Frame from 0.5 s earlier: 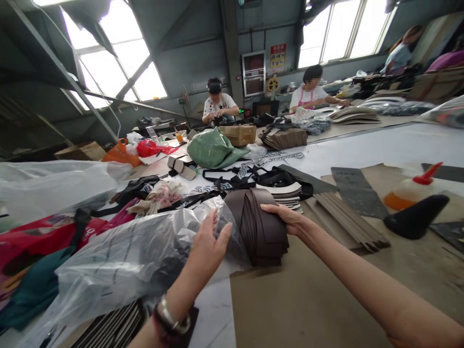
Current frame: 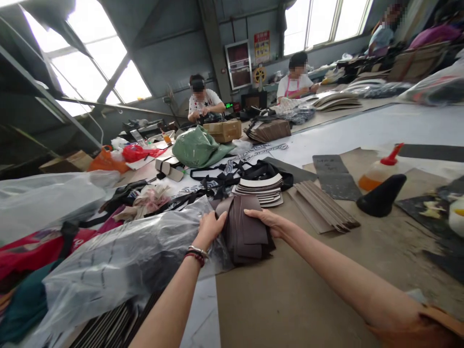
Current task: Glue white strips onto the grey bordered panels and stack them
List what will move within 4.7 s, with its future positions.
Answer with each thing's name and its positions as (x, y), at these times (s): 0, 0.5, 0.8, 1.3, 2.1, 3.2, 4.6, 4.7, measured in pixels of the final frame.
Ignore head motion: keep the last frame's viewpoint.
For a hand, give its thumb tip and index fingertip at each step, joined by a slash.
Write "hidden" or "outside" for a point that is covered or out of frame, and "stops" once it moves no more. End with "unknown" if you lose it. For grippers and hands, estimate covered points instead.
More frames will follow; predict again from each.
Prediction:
thick stack of brown panels with white backs: (245, 228) (250, 223) (256, 221) (272, 239) (279, 222) (280, 244) (281, 252) (279, 248)
right hand: (244, 211)/(243, 213) (247, 214)/(245, 211) (264, 210)/(260, 206) (280, 226)/(272, 216) (272, 236)/(258, 210) (274, 248)/(262, 230) (278, 265)/(262, 243) (278, 263)/(262, 241)

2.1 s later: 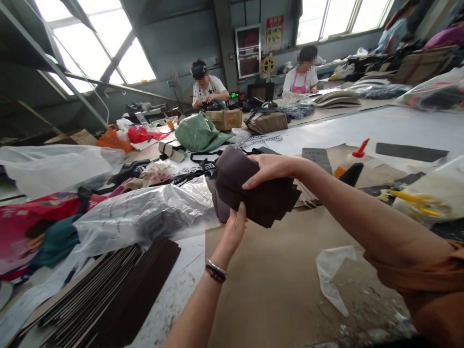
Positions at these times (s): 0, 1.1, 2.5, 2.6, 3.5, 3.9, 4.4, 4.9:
thick stack of brown panels with white backs: (254, 188) (255, 207) (254, 211) (253, 209) (249, 208) (241, 230) (246, 220) (245, 188)
dark brown panel: hidden (255, 240) (259, 246) (258, 241) (255, 262) (252, 266) stops
left hand: (249, 215)/(249, 222) (229, 252)/(229, 254) (237, 242)/(233, 241) (239, 242)/(236, 242) (229, 264)/(229, 263) (229, 268)/(230, 263) (228, 269)/(227, 266) (228, 269)/(227, 266)
right hand: (246, 194)/(240, 180) (250, 210)/(245, 200) (251, 220)/(243, 209) (251, 219)/(243, 207) (242, 208)/(241, 199) (238, 243)/(234, 226) (244, 230)/(239, 219) (239, 203)/(236, 188)

